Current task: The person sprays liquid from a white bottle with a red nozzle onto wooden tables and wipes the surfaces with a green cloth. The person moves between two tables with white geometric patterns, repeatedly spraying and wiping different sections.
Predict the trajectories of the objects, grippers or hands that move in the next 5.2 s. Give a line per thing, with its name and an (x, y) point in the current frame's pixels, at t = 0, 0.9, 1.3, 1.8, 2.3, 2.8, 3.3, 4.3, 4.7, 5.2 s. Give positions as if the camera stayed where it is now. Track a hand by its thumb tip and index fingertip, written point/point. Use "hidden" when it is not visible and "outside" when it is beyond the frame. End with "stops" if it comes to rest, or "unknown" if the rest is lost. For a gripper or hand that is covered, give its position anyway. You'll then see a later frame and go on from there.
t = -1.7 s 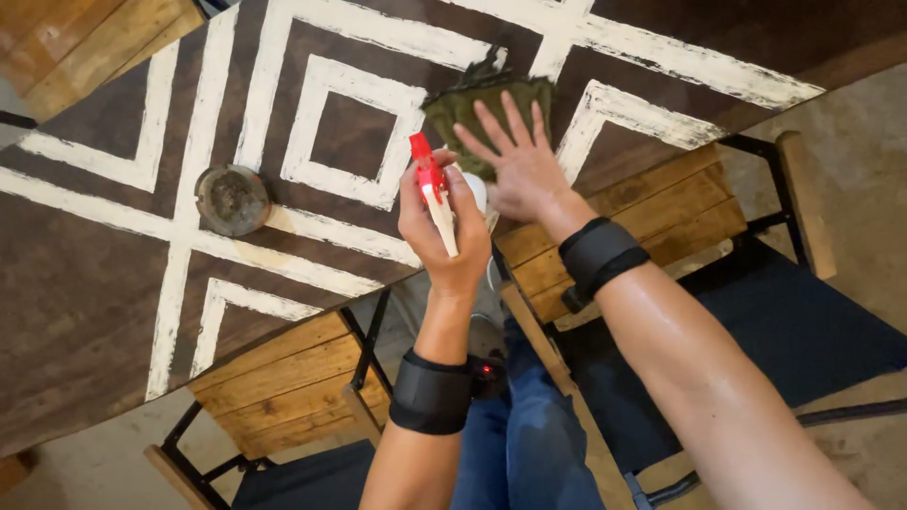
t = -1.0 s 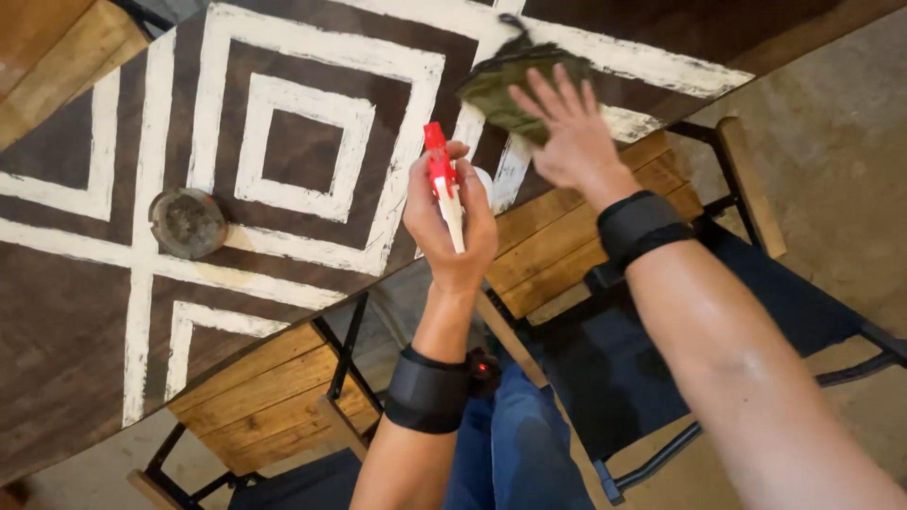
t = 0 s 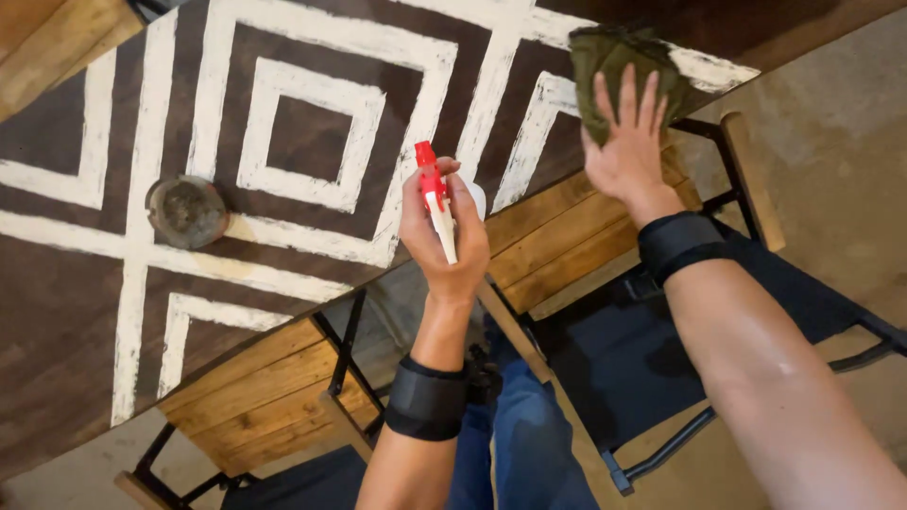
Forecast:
white spray bottle with red nozzle: (442, 198) (328, 351) outside outside outside hidden hidden hidden hidden hidden
green cloth: (626, 78) (402, 221) (411, 332) (414, 380) (367, 421) outside hidden hidden hidden hidden
left hand: (454, 181)/(445, 165) (331, 330)/(330, 313) outside unknown
right hand: (584, 125)/(603, 71) (410, 250)/(395, 214) (442, 314)/(420, 306) (454, 383)/(437, 360) (386, 446)/(366, 346) unknown

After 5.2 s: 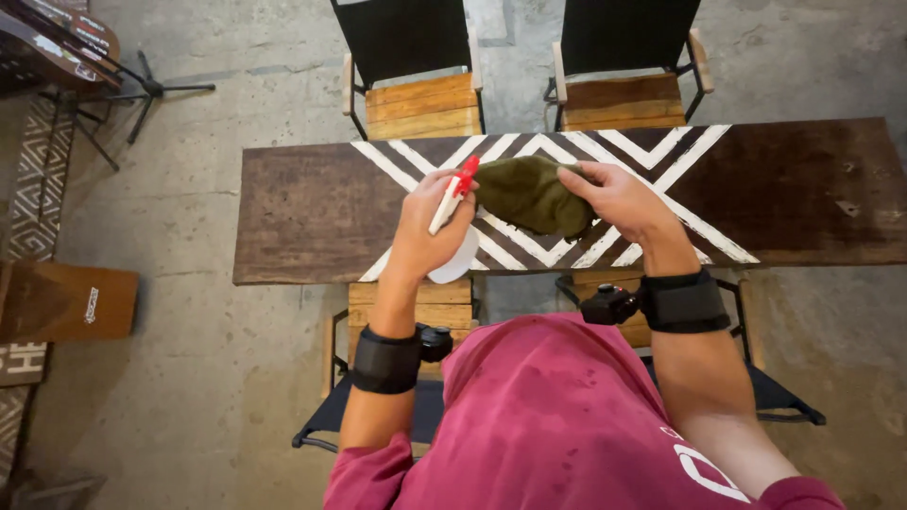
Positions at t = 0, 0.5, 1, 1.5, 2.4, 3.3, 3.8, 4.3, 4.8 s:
white spray bottle with red nozzle: (452, 221) (509, 232) (496, 234) (464, 237) (550, 190) (581, 187) (573, 191) (530, 175) (517, 173)
green cloth: (531, 195) (515, 168) (542, 163) (615, 172) (714, 157) (654, 216) (680, 189) (653, 157) (592, 145)
left hand: (468, 200)/(472, 188) (534, 228)/(540, 208) (516, 231)/(524, 214) (481, 229)/(486, 210) (561, 179)/(564, 168) (593, 180)/(584, 184) (585, 184)/(571, 199) (545, 168)/(535, 163) (529, 171)/(519, 163)
right hand: (563, 176)/(551, 180) (540, 147)/(522, 174) (542, 159)/(533, 145) (639, 173)/(618, 144) (752, 155)/(723, 140) (676, 215)/(662, 206) (694, 189)/(693, 182) (629, 160)/(648, 145) (569, 149)/(578, 131)

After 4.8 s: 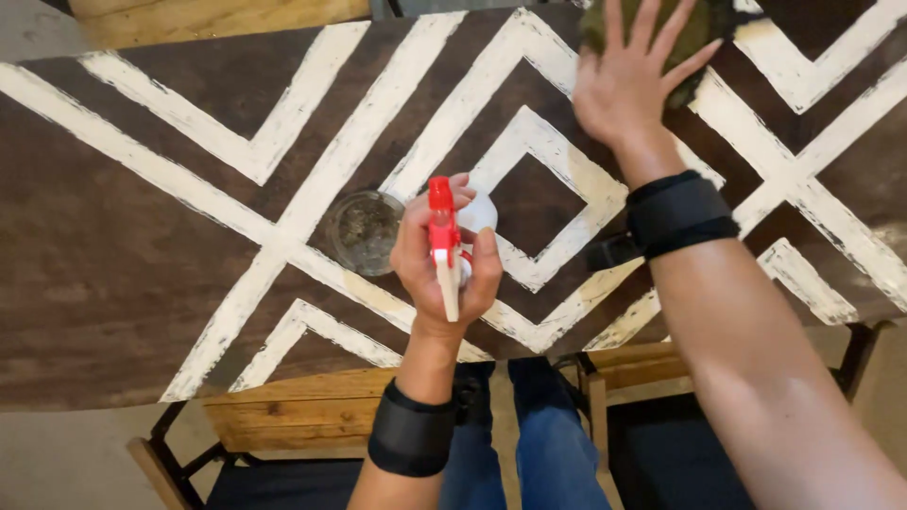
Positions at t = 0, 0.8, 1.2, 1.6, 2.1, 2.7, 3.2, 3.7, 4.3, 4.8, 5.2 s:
white spray bottle with red nozzle: (453, 238) (451, 238) (478, 179) (496, 164) (486, 184) (379, 271) (435, 304) (464, 299) (466, 299) (445, 324) (429, 340)
green cloth: (655, 40) (493, 66) (550, 46) (717, 10) (722, 34) (504, 48) (456, 111) (646, 108) (705, 106) (527, 149) (469, 198)
left hand: (489, 228)/(459, 199) (468, 224)/(454, 197) (495, 165)/(491, 141) (512, 144)/(515, 124) (502, 158)/(502, 138) (392, 261)/(393, 228) (444, 298)/(443, 266) (481, 289)/(472, 265) (486, 288)/(472, 263) (458, 312)/(448, 294) (442, 331)/(434, 314)
right hand: (592, 51)/outside (462, 129)/(429, 66) (524, 109)/(506, 45) (669, 59)/outside (648, 78)/(672, 17) (461, 100)/(450, 31) (452, 179)/(413, 135) (605, 158)/(604, 96) (648, 114)/(675, 67) (482, 196)/(474, 136) (460, 246)/(427, 198)

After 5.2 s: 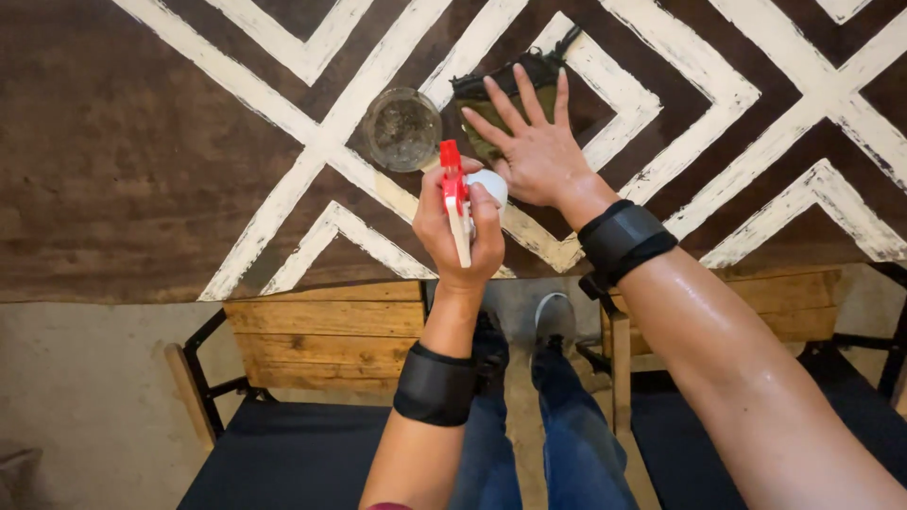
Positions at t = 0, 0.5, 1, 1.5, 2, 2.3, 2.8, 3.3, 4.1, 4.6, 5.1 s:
white spray bottle with red nozzle: (463, 195) (471, 210) (560, 227) (468, 249) (439, 265) (448, 269) (445, 276) (519, 282) (460, 315) (398, 332) (428, 341)
green cloth: (507, 108) (525, 113) (768, 84) (719, 96) (555, 129) (510, 152) (488, 181) (619, 154) (679, 172) (499, 191) (461, 226)
left hand: (476, 186)/(470, 168) (483, 193)/(480, 175) (580, 213)/(575, 187) (485, 230)/(477, 213) (453, 249)/(448, 231) (461, 257)/(449, 237) (455, 259)/(449, 242) (533, 266)/(528, 243) (474, 301)/(471, 276) (408, 318)/(406, 296) (438, 328)/(434, 307)
right hand: (495, 161)/(468, 106) (522, 161)/(489, 117) (705, 109)/(735, 51) (665, 116)/(708, 62) (508, 173)/(511, 116) (481, 199)/(468, 143) (490, 224)/(455, 187) (588, 198)/(583, 146) (623, 201)/(649, 151) (470, 232)/(462, 182) (466, 287)/(434, 249)

